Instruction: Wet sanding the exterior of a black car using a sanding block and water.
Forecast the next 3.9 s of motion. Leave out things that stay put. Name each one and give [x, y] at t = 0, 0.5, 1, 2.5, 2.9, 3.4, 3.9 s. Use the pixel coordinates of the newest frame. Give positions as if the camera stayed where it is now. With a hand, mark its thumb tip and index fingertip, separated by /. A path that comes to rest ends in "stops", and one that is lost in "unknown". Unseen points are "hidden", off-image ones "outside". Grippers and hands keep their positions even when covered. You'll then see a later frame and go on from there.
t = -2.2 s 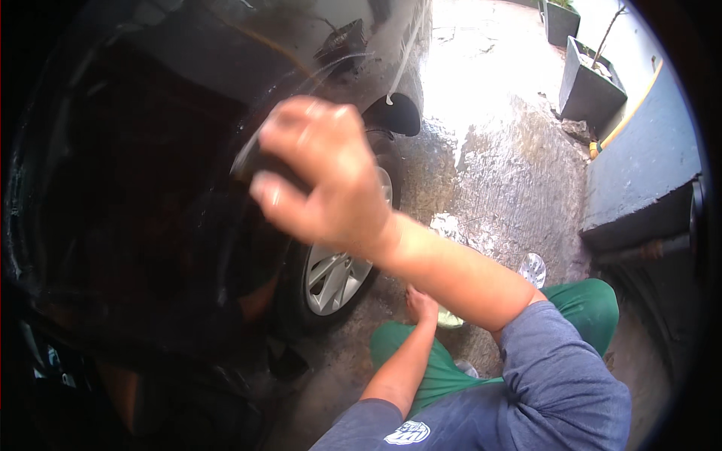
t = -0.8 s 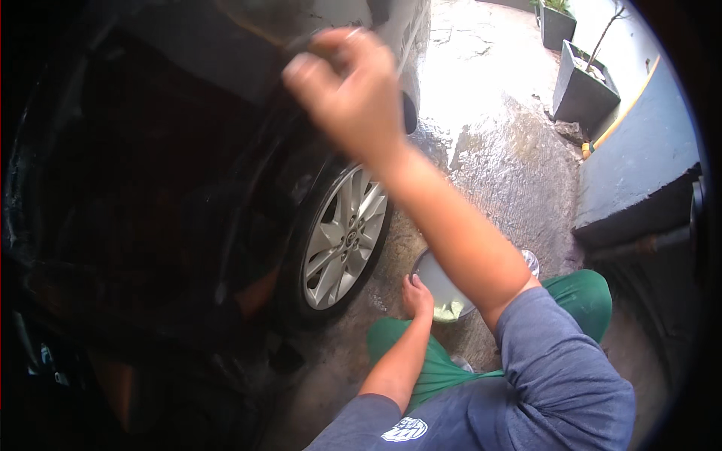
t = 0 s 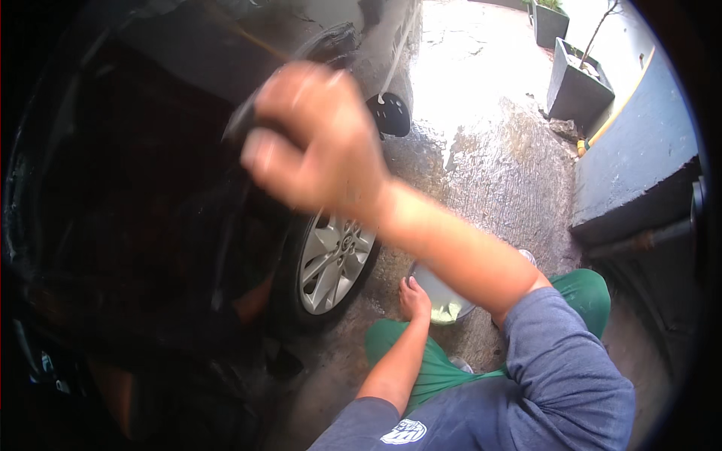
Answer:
black and yellow sanding block with sandpaper: [248, 120] [441, 174] [436, 244] [248, 125] [236, 175] [240, 178] [240, 155]
round gray water bucket: [442, 293] [453, 282] [453, 282] [446, 218] [453, 198] stops
left hand: [413, 276]/[405, 278] [422, 265]/[408, 260] [438, 243]/[444, 236] [271, 133]/[254, 78] [250, 188]/[233, 129] [251, 188]/[242, 127] [251, 166]/[240, 110]
right hand: [277, 115]/[292, 80] [420, 184]/[434, 166] [445, 249]/[446, 223] [460, 182]/[451, 177] [473, 169]/[468, 162] stops

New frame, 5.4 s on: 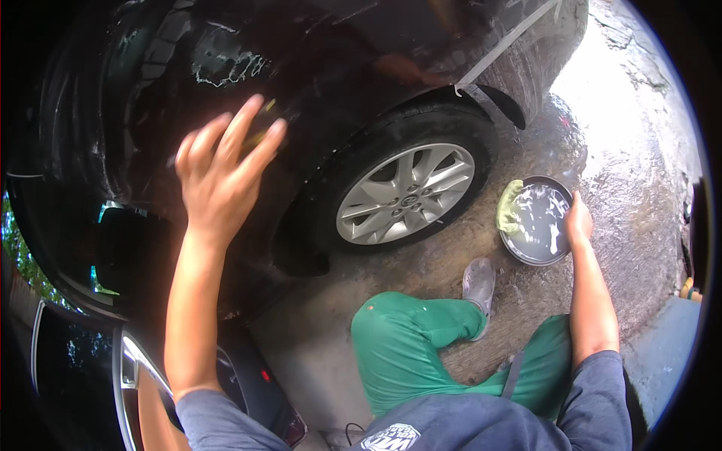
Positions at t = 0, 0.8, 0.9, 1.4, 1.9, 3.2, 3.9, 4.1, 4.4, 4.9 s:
black and yellow sanding block with sandpaper: [259, 124] [361, 28] [314, 57] [350, 37] [430, 13] outside outside outside outside outside
left hand: [266, 148]/[282, 123] [344, 55]/[381, 37] [315, 74]/[346, 49] [350, 53]/[388, 34] [424, 30]/[458, 19] [497, 22]/[512, 14] [499, 15]/[518, 15] [500, 7]/[519, 8] outside/[525, 1] [494, 6]/[519, 6]
right hand: [575, 208]/[574, 193] [573, 206]/[572, 194] [573, 209]/[572, 197] [570, 207]/[570, 196] [570, 209]/[571, 198] [559, 205]/[561, 190] stops

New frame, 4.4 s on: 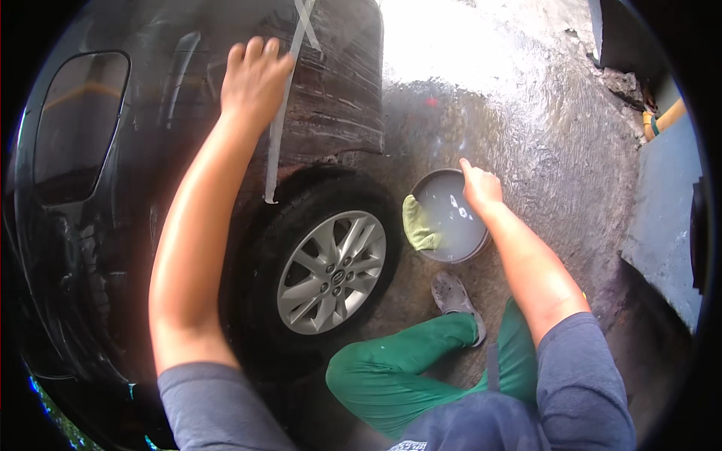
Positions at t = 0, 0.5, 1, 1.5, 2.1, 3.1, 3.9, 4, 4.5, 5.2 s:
black and yellow sanding block with sandpaper: [235, 72] [229, 84] [225, 62] [466, 208] [423, 206] [466, 203] [272, 111] [278, 87] [247, 79] [230, 67]
round gray water bucket: [449, 215] [449, 216] [449, 214] [456, 211] [455, 223] [469, 209] [455, 221] [468, 212] [469, 221] [469, 222]
left hand: [273, 77]/[287, 61] [268, 94]/[285, 72] [286, 53]/[289, 41] [477, 223]/[468, 212] [396, 195]/[403, 196] [440, 211]/[419, 210] [434, 213]/[421, 214] [437, 210]/[424, 212] [440, 216]/[423, 217] [438, 221]/[419, 221]
right hand: [474, 182]/[467, 165] [473, 179]/[465, 161] [473, 179]/[465, 160] [478, 178]/[471, 158] [418, 190]/[419, 188] [460, 212]/[467, 208] [258, 116]/[285, 93] [260, 79]/[287, 61] [245, 86]/[249, 60] [236, 90]/[224, 81]

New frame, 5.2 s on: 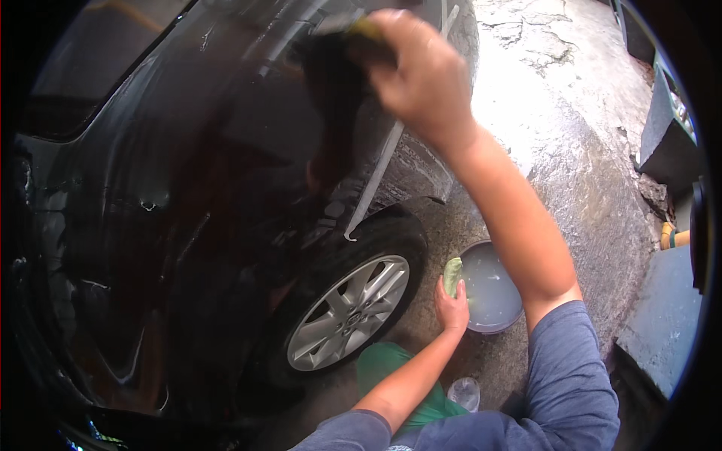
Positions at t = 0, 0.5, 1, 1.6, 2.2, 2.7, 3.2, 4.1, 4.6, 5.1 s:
black and yellow sanding block with sandpaper: [363, 39] [278, 213] [360, 50] [239, 255] [262, 70] [286, 19] [321, 81] [160, 331] [250, 238] [364, 55]
round gray water bucket: [487, 288] [485, 293] [491, 287] [485, 293] [491, 284] [495, 281] [501, 272] [475, 306] [489, 284] [494, 281]
left hand: [461, 282]/[438, 277] [457, 282]/[435, 277] [460, 281]/[438, 276] [456, 282]/[434, 277] [461, 281]/[440, 276] [465, 277]/[443, 273] [472, 269]/[450, 263] [441, 290]/[436, 281] [458, 281]/[438, 277] [462, 279]/[440, 274]
right hand: [352, 74]/[347, 54] [309, 175]/[300, 167] [368, 81]/[350, 64] [263, 210]/[264, 207] [297, 78]/[279, 59] [325, 31]/[290, 6] [322, 94]/[280, 72] [194, 314]/[169, 307] [289, 215]/[250, 213] [379, 76]/[362, 44]

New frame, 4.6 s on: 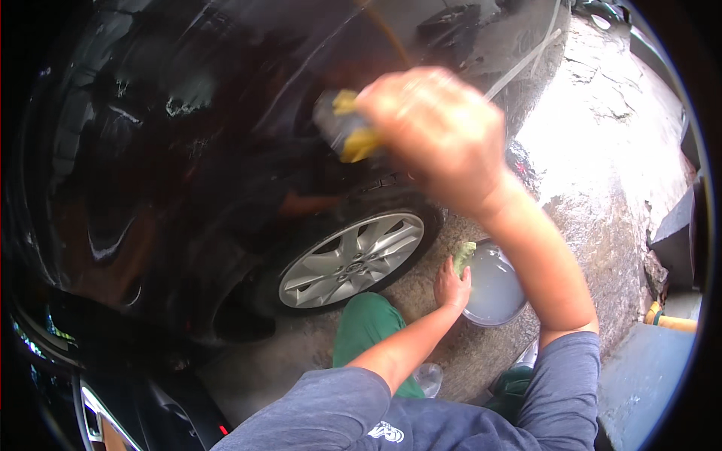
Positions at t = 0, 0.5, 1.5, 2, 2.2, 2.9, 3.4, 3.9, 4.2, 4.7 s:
black and yellow sanding block with sandpaper: [347, 125] [502, 31] [422, 98] [525, 37] [419, 117] [509, 36] [421, 42] [286, 164] [422, 5] [291, 133]
round gray water bucket: [492, 283] [499, 282] [499, 284] [499, 284] [493, 287] [498, 284] [496, 285] [487, 298] [497, 285] [487, 294]
right hand: [393, 121]/[368, 98] [504, 53]/[506, 22] [446, 102]/[443, 83] [513, 52]/[524, 31] [457, 112]/[448, 88] [512, 58]/[514, 31] [444, 71]/[441, 44] [332, 163]/[314, 148] [435, 27]/[437, 22] [354, 138]/[326, 115]

